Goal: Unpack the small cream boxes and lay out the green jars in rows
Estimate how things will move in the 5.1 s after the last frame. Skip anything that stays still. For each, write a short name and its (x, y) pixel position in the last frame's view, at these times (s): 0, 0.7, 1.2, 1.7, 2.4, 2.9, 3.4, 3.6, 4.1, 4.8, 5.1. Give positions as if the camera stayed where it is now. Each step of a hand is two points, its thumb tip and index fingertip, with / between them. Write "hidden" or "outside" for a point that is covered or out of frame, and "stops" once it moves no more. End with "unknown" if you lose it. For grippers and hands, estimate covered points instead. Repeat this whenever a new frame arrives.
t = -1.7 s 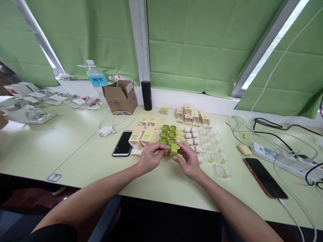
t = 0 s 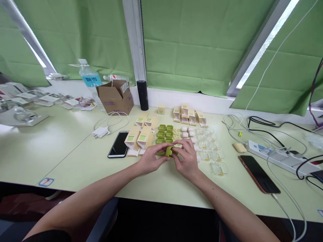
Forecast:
green square jar lid: (170, 151) (165, 142) (170, 155) (172, 161) (170, 164) stops
small yellow plastic loop: hidden (183, 140) (180, 145) (180, 148) (180, 148) (180, 148) (180, 148) (180, 148) (180, 148) hidden hidden
small cream box: (161, 110) (161, 110) (161, 110) (161, 110) (161, 110) (161, 110) (161, 110) (161, 110) (162, 108) (164, 102) (154, 121)
left hand: (170, 157)/(173, 146) (165, 147)/(165, 137) (169, 160)/(172, 151) (171, 166)/(174, 159) (168, 169)/(168, 163) (163, 150)/(164, 149) (157, 114)/(158, 113) (159, 113)/(158, 109) (167, 114)/(165, 109) (166, 105)/(165, 102) (158, 118)/(156, 110)
right hand: (174, 152)/(169, 152) (185, 141)/(183, 142) (183, 148)/(181, 150) (184, 143)/(183, 145) (182, 142)/(181, 145) (177, 150)/(177, 153) (173, 167)/(174, 170) (173, 167)/(174, 169) (171, 168)/(174, 169) (168, 167)/(173, 167) (174, 157)/(173, 156)

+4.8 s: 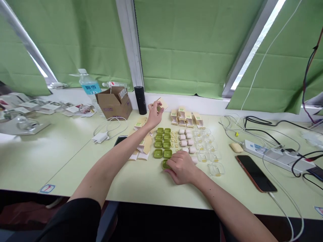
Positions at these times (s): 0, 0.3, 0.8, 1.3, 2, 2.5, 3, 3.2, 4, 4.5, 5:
small cream box: (160, 106) (149, 126) (162, 149) (162, 154) (170, 148) (172, 148) (168, 150) (166, 151) (168, 146) (165, 141) (164, 142)
left hand: (163, 109)/(162, 106) (154, 122)/(153, 114) (161, 141)/(165, 139) (162, 144)/(165, 141) (166, 149)/(168, 139) (164, 150)/(169, 139) (159, 147)/(167, 142) (153, 141)/(159, 138) (172, 157)/(168, 151) (164, 149)/(167, 145) (163, 150)/(169, 138)
right hand: (166, 169)/(172, 170) (172, 159)/(170, 158) (174, 155)/(175, 142) (167, 162)/(170, 142) (172, 153)/(181, 138) (173, 153)/(179, 140) (171, 155)/(175, 142) (171, 154)/(175, 142) (171, 154)/(175, 140) (178, 157)/(175, 152) (182, 151)/(173, 144)

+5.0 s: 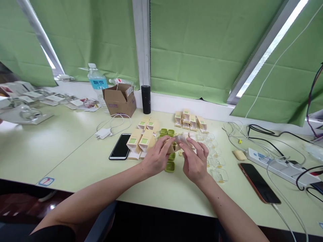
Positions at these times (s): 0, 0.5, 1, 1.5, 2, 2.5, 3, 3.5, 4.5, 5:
small cream box: (172, 143) (175, 146) (171, 144) (164, 135) (164, 135) (175, 139) (179, 137) (178, 138) (179, 137) (178, 142)
green square jar lid: hidden hidden (183, 145) (190, 153) (188, 171) stops
clear plastic jar cup: hidden hidden hidden (185, 157) (186, 175) stops
left hand: (166, 151)/(175, 139) (168, 152)/(179, 143) (164, 149)/(179, 140) (165, 141)/(160, 123) (161, 134)/(164, 127) (166, 139)/(176, 139) (172, 148)/(170, 133) (172, 149)/(170, 135) (171, 149)/(171, 138) (175, 155)/(172, 137)
right hand: (187, 153)/(179, 145) (181, 150)/(180, 149) (187, 145)/(187, 148) (192, 149)/(195, 153) (190, 167)/(189, 163) (176, 145)/(173, 140) (179, 143)/(180, 137) (177, 145)/(181, 139) (180, 143)/(182, 138) (179, 143)/(179, 139)

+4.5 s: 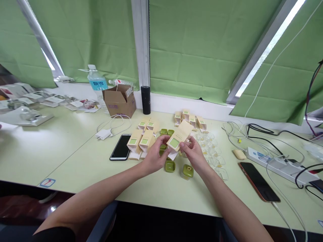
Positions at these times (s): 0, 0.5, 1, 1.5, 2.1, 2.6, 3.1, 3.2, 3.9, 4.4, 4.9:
small cream box: (179, 137) (178, 142) (181, 138) (162, 117) (166, 116) (169, 118) stops
green square jar lid: (188, 170) (188, 170) (188, 170) (188, 170) (188, 170) (188, 170) (188, 170) (189, 170) (182, 167) (187, 157) (172, 148)
clear plastic jar cup: (187, 175) (187, 175) (187, 175) (187, 175) (187, 175) (187, 175) (187, 175) (187, 175) (180, 172) (182, 168) (182, 169)
small white roller: hidden hidden hidden hidden hidden hidden hidden hidden hidden (185, 161) (170, 153)
left hand: (171, 149)/(171, 138) (175, 154)/(172, 137) (173, 145)/(171, 149) (158, 117)/(158, 120) (167, 118)/(165, 117) (168, 114)/(166, 118) (170, 149)/(174, 148) (170, 156)/(175, 154) (181, 175)/(183, 157) (182, 172)/(183, 150) (173, 155)/(172, 144)
right hand: (180, 143)/(182, 138) (180, 143)/(179, 139) (183, 141)/(184, 136) (195, 144)/(194, 146) (191, 154)/(187, 155) (193, 153)/(189, 154) (192, 162)/(193, 163) (190, 168)/(192, 166) (184, 164)/(185, 166) (188, 153)/(192, 156) (184, 160)/(183, 158)

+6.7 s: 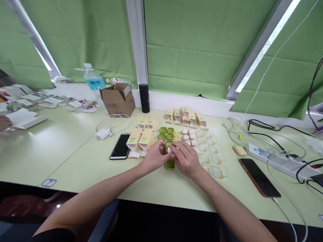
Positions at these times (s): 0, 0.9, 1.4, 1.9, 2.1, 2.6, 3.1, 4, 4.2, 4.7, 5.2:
green square jar lid: (168, 149) (167, 152) (170, 150) (165, 140) (166, 141) (168, 143) (167, 143) (175, 146) (173, 147) stops
small white roller: (170, 150) (173, 152) (176, 149) (190, 145) (189, 157) (188, 160) (188, 160) hidden hidden hidden hidden
left hand: (174, 152)/(166, 150) (169, 150)/(174, 146) (174, 156)/(175, 144) (167, 145)/(167, 135) (167, 146)/(168, 136) (168, 148)/(168, 138) (168, 148)/(169, 137) (171, 149)/(171, 143) (171, 147)/(170, 147) (171, 148)/(167, 148) (171, 148)/(168, 149)
right hand: (174, 152)/(168, 146) (173, 156)/(170, 145) (175, 153)/(174, 145) (188, 148)/(190, 142) (187, 159)/(186, 154) (187, 162)/(186, 157) (193, 151)/(195, 150) (175, 152)/(174, 140) (174, 153)/(174, 141) (173, 153)/(173, 142) (172, 153)/(172, 141)

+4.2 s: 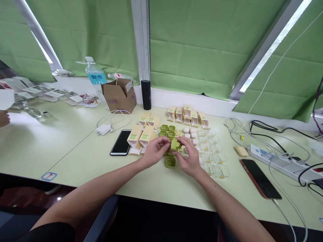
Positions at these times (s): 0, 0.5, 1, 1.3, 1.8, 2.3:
left hand: (172, 145)/(171, 145) (173, 146)/(168, 146) (172, 146)/(169, 147) (171, 145)/(169, 142) (170, 146)/(169, 146) (174, 152)/(174, 139)

